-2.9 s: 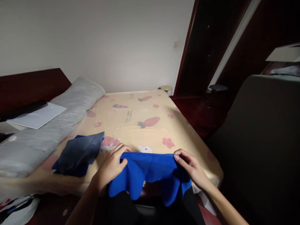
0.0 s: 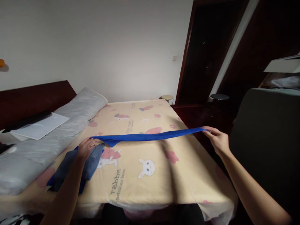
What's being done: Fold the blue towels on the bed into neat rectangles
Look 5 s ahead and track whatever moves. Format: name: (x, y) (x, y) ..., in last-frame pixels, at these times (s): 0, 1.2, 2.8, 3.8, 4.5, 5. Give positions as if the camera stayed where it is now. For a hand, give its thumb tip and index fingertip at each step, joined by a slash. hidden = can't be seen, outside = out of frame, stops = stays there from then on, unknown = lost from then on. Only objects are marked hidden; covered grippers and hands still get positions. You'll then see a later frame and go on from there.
blue towel: (148, 137) (152, 174) (151, 168) (150, 166) (154, 166) (151, 174)
right hand: (202, 131)/(202, 128) (197, 173)/(192, 168) (168, 167)/(169, 160) (198, 183)/(199, 173) (199, 184)/(200, 175) (174, 173)/(174, 164)

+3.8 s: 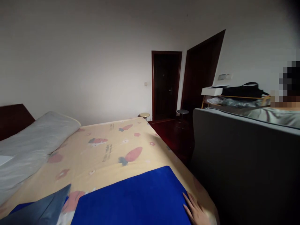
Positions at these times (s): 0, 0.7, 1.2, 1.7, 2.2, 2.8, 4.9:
blue towel: (134, 201) (138, 200) (134, 214) (135, 204) (135, 204) (135, 204) (138, 206)
right hand: (183, 205)/(182, 193) (184, 207)/(183, 194) (159, 202)/(158, 190) outside/(135, 209) stops

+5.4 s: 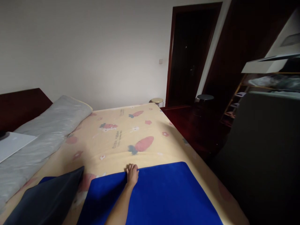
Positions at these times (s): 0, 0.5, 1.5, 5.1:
blue towel: (149, 196) (140, 199) outside (140, 192)
left hand: (137, 171)/(138, 170) (122, 156)/(121, 160) (75, 214)/(76, 211) outside/(126, 218)

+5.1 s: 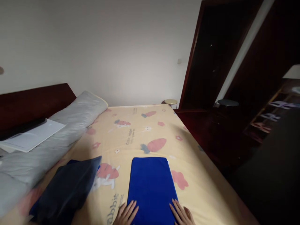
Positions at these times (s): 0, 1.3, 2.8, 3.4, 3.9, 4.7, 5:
blue towel: (151, 189) (152, 197) (153, 198) (152, 198) (152, 196) stops
left hand: (132, 219)/(138, 208) outside/(123, 218) outside/(134, 221) outside/(135, 219) outside outside outside
right hand: (176, 220)/(170, 205) outside outside outside outside outside outside

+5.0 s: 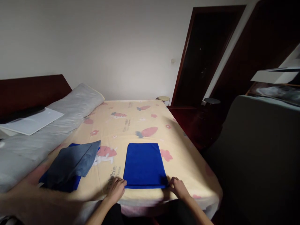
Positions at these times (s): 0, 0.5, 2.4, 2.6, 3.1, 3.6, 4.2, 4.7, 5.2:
left hand: (122, 187)/(127, 188) (121, 187)/(125, 186) (124, 193)/(130, 185) (123, 191)/(129, 182) (122, 187)/(128, 182) (125, 189)/(128, 186) (122, 185)/(126, 178) (125, 190)/(128, 181) (133, 200)/(140, 189)

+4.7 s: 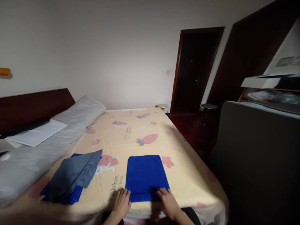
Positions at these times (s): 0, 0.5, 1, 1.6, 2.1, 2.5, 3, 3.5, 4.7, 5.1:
left hand: (128, 201)/(130, 191) (136, 212)/(143, 199) (130, 204)/(134, 194) (128, 203)/(132, 192) (125, 201)/(132, 192) (125, 200)/(132, 192) (125, 199)/(132, 192) (130, 206)/(133, 195) (132, 203)/(136, 193) (132, 208)/(139, 196)
right hand: (163, 205)/(156, 194) (160, 216)/(152, 198) (169, 203)/(162, 193) (165, 204)/(160, 194) (169, 201)/(163, 190) (171, 196)/(164, 189) (170, 195)/(164, 190) (168, 201)/(165, 195) (161, 210)/(154, 196) (162, 207)/(155, 193)

